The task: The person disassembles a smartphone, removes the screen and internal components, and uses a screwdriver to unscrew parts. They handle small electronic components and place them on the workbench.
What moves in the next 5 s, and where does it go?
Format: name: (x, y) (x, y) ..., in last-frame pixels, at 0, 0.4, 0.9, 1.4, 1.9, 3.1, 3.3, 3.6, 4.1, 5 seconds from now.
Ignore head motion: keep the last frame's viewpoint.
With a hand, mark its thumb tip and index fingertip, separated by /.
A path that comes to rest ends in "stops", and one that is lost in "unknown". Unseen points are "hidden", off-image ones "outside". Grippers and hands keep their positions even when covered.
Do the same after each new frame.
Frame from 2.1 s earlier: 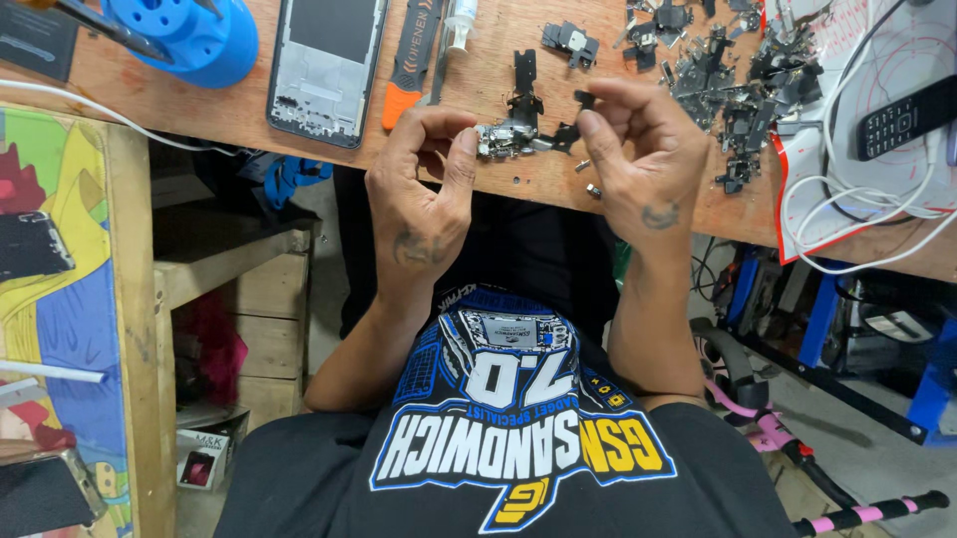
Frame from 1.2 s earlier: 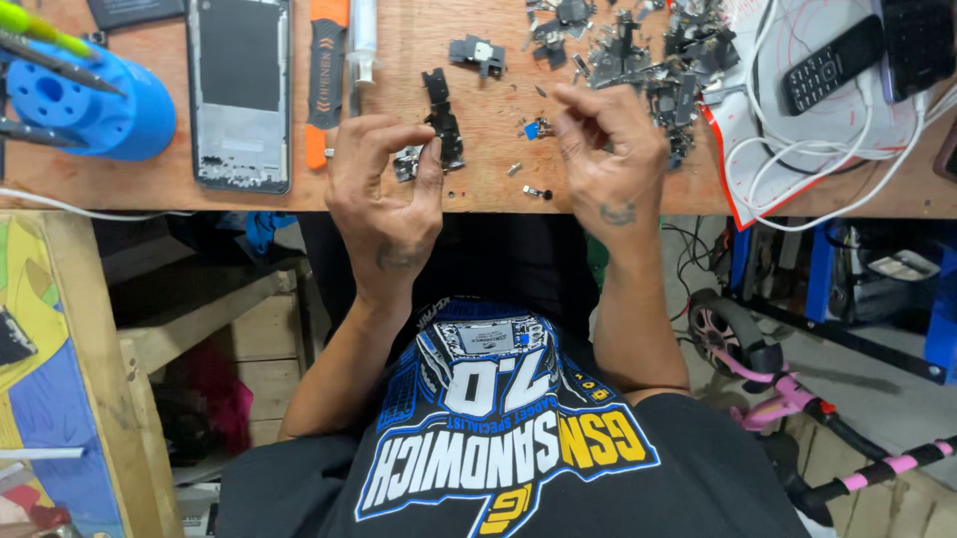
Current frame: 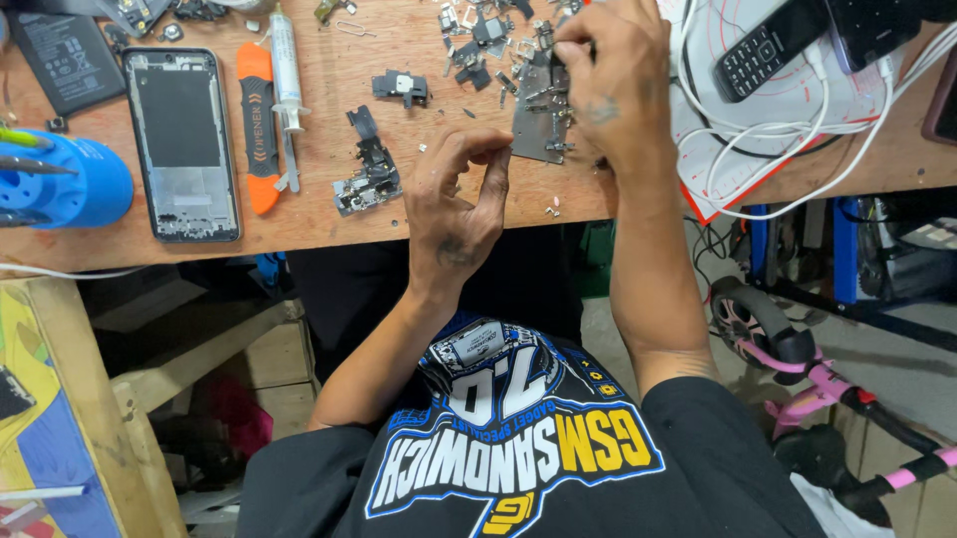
black flex cable with port and white tip: hidden hidden hidden hidden (612, 99) (631, 74) (617, 74) (603, 103) (608, 118) (600, 144)
left hand: (506, 154)/(505, 136) (519, 124)/(505, 77) (528, 121)/(526, 116) (503, 107)/(495, 74) (503, 110)/(502, 81) (540, 121)/(541, 89) (546, 120)/(546, 87) (569, 144)/(569, 92) (533, 110)/(531, 73) (595, 131)/(593, 132)
right hand: (560, 43)/(563, 31) (585, 59)/(587, 62) (624, 69)/(622, 63) (644, 92)/(647, 76) (614, 109)/(629, 78) (667, 43)/(681, 41) (656, 59)/(671, 61) (639, 73)/(661, 74) (633, 84)/(656, 78) (639, 112)/(656, 102)

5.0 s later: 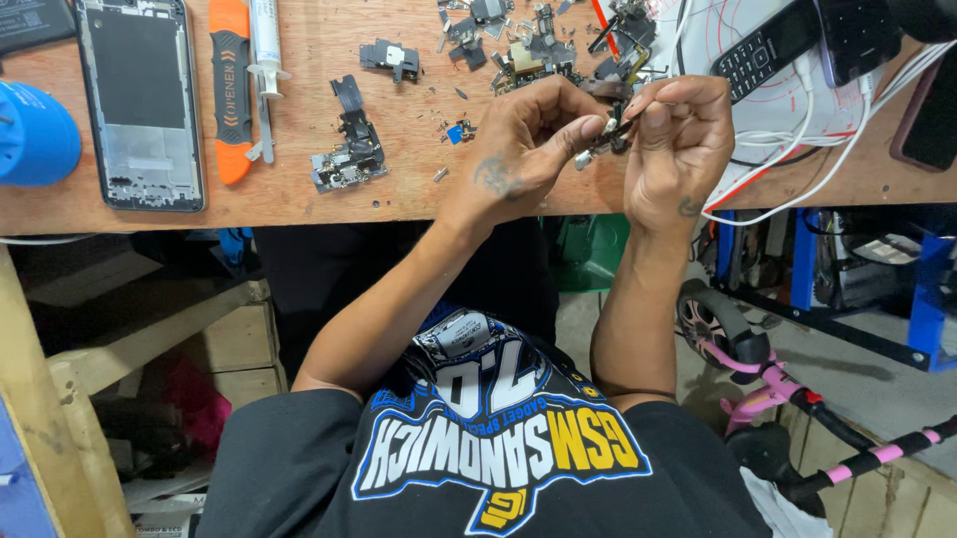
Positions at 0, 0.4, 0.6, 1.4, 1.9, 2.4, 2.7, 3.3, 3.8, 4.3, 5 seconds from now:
black flex cable with port and white tip: (607, 138) (630, 143) (620, 137) (609, 164) (627, 181) (671, 179) (609, 167) (580, 150) (525, 156) (437, 169) (390, 172)
left hand: (604, 124)/(601, 124) (578, 96)/(573, 91) (568, 93)/(583, 69) (608, 148)/(598, 155) (597, 147)/(582, 151) (554, 146)/(563, 138) (556, 128)/(570, 104) (510, 130)/(509, 153) (476, 156)/(487, 150) (392, 186)/(395, 159) (340, 199)/(339, 170)
right hand: (650, 107)/(667, 99) (662, 103)/(683, 97) (660, 100)/(683, 95) (647, 127)/(670, 116) (651, 146)/(671, 125) (687, 141)/(686, 120) (643, 123)/(655, 106) (615, 117)/(647, 107) (564, 124)/(584, 104) (479, 134)/(488, 107) (447, 132)/(451, 108)

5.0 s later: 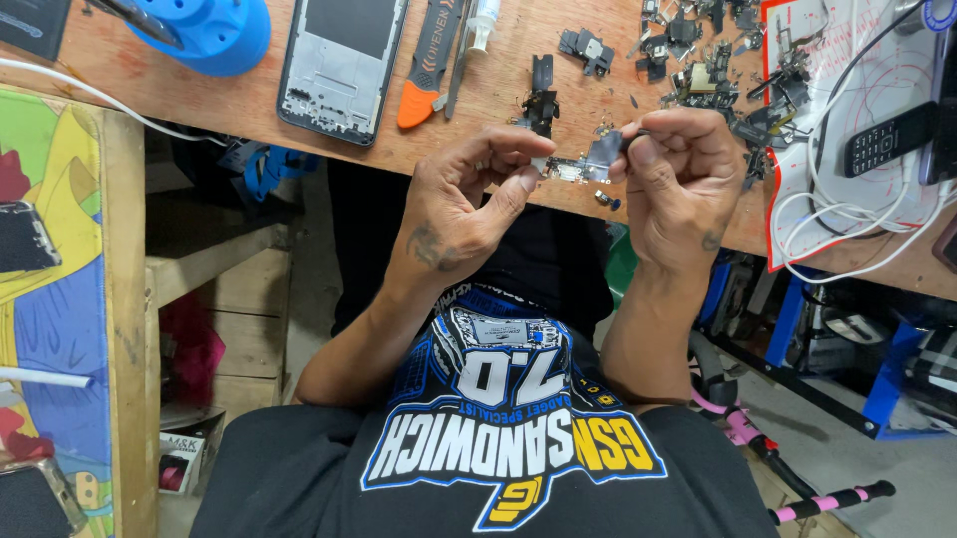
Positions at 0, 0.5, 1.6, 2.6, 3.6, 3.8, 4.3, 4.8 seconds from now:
black flex cable with silver charging port: (538, 117) (538, 117) (525, 134) (530, 136) (556, 175) (557, 173) (550, 147) (533, 124)
black flex cable with port and white tip: (583, 164) (627, 135) (586, 162) (578, 173) (589, 201) (591, 204) (596, 197) (603, 173)
left hand: (534, 177)/(548, 149) (488, 149)/(491, 112) (493, 127)/(494, 121) (489, 152)/(504, 128) (522, 204)/(527, 173) (521, 203)/(526, 173) (516, 176)/(524, 153) (505, 145)/(509, 116)
right hand: (643, 143)/(656, 123) (666, 102)/(687, 86) (622, 125)/(628, 115) (621, 133)/(634, 123) (635, 156)/(647, 153) (637, 155)/(650, 150) (649, 150)/(662, 151) (650, 139)/(665, 130)

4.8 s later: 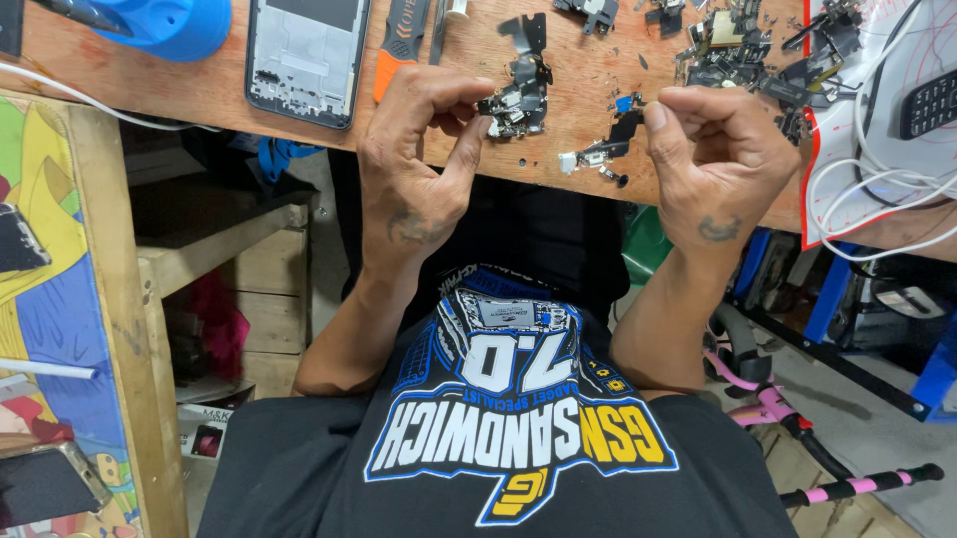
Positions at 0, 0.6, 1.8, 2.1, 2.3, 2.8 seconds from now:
black flex cable with port and white tip: (604, 148) (596, 148) (519, 108) (534, 113) stops
left hand: (489, 120)/(488, 88) (481, 120)/(494, 74) (487, 121)/(490, 85) (503, 110)/(499, 89) (571, 120)/(571, 101) (739, 147)/(756, 132)
right hand: (657, 108)/(674, 97) (644, 110)/(659, 101) (594, 51)/(606, 23) (733, 57)/(745, 41) (823, 69)/(834, 56) (871, 90)/(897, 72)

